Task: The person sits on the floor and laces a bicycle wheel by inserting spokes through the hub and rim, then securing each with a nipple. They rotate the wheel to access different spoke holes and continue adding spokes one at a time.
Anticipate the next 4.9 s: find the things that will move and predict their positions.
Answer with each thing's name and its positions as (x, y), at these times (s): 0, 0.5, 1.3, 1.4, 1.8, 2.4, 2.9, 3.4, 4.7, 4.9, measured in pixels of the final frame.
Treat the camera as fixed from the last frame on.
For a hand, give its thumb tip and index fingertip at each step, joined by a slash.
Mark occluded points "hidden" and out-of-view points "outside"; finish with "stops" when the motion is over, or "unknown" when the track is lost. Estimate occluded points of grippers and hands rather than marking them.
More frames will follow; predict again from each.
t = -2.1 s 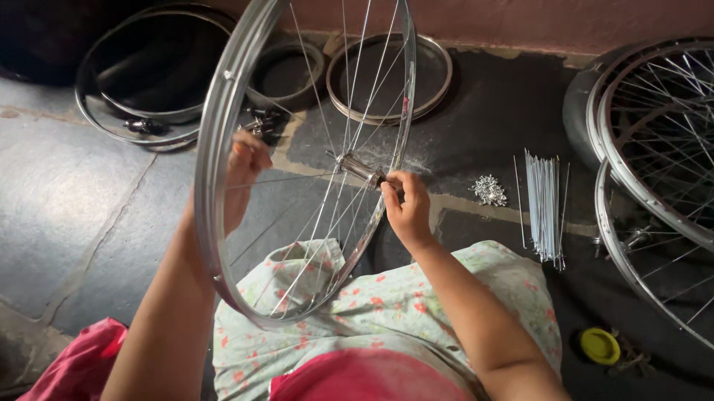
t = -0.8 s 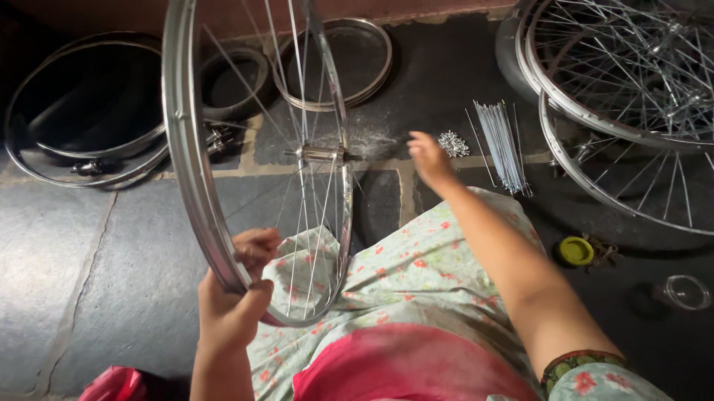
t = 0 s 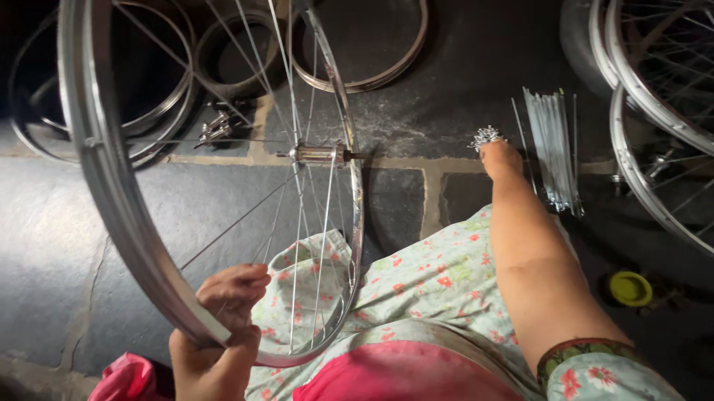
partly laced silver bicycle wheel: (315, 155) (306, 163) (314, 182) (308, 197) (299, 190) (297, 199) (289, 212) (288, 210) (289, 200) (290, 200)
small silver spoke nipple: hidden (490, 131) hidden hidden hidden (419, 288) (376, 287) (374, 299) (377, 283) (380, 277)
left hand: (252, 334)/(254, 296) (299, 300)/(295, 273) (375, 301)/(390, 269) (370, 278)/(386, 259) (382, 250)/(391, 243) (374, 266)/(383, 256) (374, 261)/(386, 248) (374, 260)/(384, 252) (373, 256)/(387, 245) (375, 253)/(388, 247)
right hand: (483, 156)/(483, 150) (462, 147)/(458, 144) (405, 329)/(405, 322) (405, 333)/(404, 327) (404, 338)/(402, 333) (429, 290)/(424, 287) (393, 297)/(377, 297) (387, 308)/(376, 307) (395, 303)/(380, 296) (396, 300)/(383, 291)

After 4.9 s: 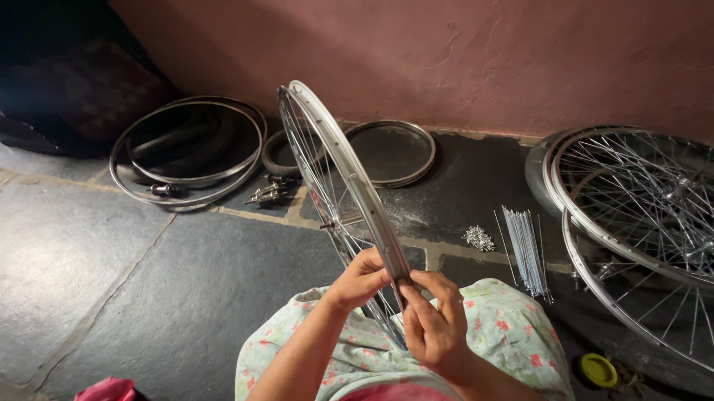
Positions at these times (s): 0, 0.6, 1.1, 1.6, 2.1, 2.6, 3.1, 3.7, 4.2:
partly laced silver bicycle wheel: (348, 221) (348, 219) (345, 220) (348, 221) (349, 221) (348, 222) (345, 218) (342, 216) (376, 211)
left hand: (396, 275)/(405, 275) (389, 281)/(402, 268) (389, 279)/(409, 269) (398, 281)/(408, 284) (394, 284)/(402, 286) (400, 322)/(401, 307) (345, 286)/(331, 253) (279, 265)/(244, 194) (305, 330)/(269, 301)
right hand: (411, 302)/(407, 284) (365, 247)/(379, 193) (361, 231)/(353, 178) (431, 281)/(431, 251) (420, 328)/(417, 312) (416, 329)/(417, 318) (392, 341)/(380, 319) (381, 298)/(373, 275) (523, 271)/(536, 262)

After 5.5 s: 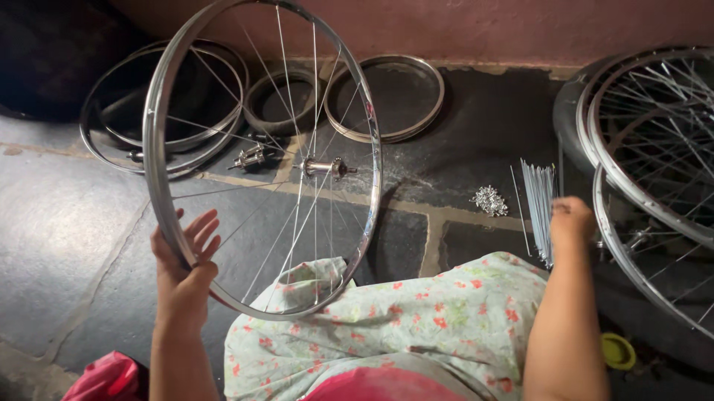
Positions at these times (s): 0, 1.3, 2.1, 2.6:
thin metal spoke: (561, 184) (412, 169) (415, 173) (422, 177)
right hand: (554, 208)/(552, 200) (473, 177)/(447, 179) (471, 180)/(447, 183) (467, 179)/(443, 183)

